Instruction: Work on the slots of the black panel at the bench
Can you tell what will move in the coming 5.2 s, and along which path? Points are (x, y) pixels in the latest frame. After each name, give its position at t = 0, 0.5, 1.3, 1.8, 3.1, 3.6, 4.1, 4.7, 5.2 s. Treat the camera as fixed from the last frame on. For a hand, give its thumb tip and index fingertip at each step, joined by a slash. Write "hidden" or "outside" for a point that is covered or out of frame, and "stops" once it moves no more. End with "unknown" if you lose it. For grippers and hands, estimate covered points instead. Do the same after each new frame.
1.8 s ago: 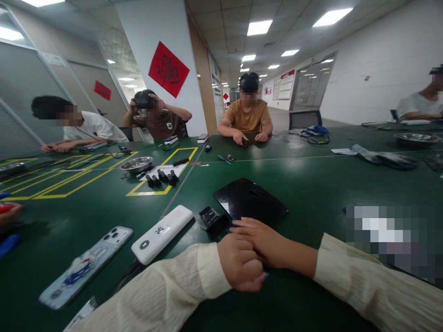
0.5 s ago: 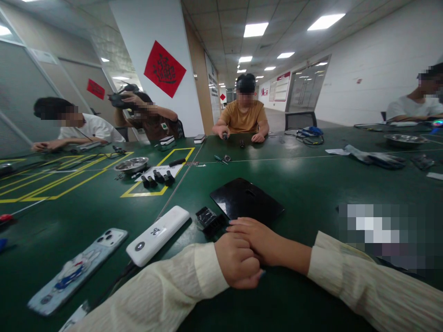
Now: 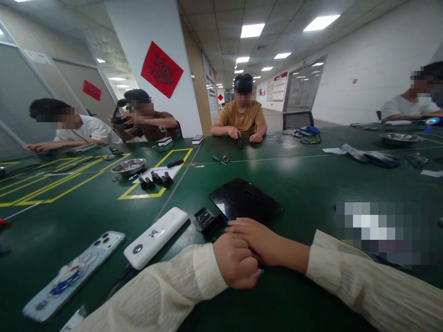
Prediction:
black hinge bracket: (208, 221) (208, 221) (204, 218) (205, 211) (249, 181) (248, 180) (256, 187) (253, 187) (252, 178)
right hand: (239, 257)/(225, 240) (239, 249)/(224, 227) (211, 230)/(201, 224) (213, 211)/(206, 208) (254, 183)/(242, 175) (252, 177)/(248, 174) (249, 177)/(257, 177) (247, 181)/(253, 175) (254, 184)/(248, 169)

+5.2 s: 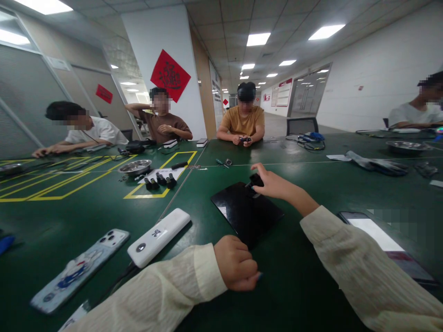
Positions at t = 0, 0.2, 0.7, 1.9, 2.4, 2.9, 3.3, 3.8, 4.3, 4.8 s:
black plastic base panel: (247, 211) (247, 211) (247, 211) hidden hidden (264, 184) (257, 191) (244, 212) stops
black hinge bracket: (255, 183) (252, 181) (247, 185) hidden hidden hidden (268, 198) hidden hidden hidden
left hand: (259, 276)/(244, 273) (259, 276)/(244, 274) (258, 274)/(243, 273) (245, 236)/(235, 237) (238, 217)/(231, 219) (240, 217)/(227, 222) (231, 213)/(224, 218) (226, 205)/(225, 212) stops
right hand: (256, 189)/(251, 173) (251, 184)/(245, 173) (246, 187)/(240, 176) unknown

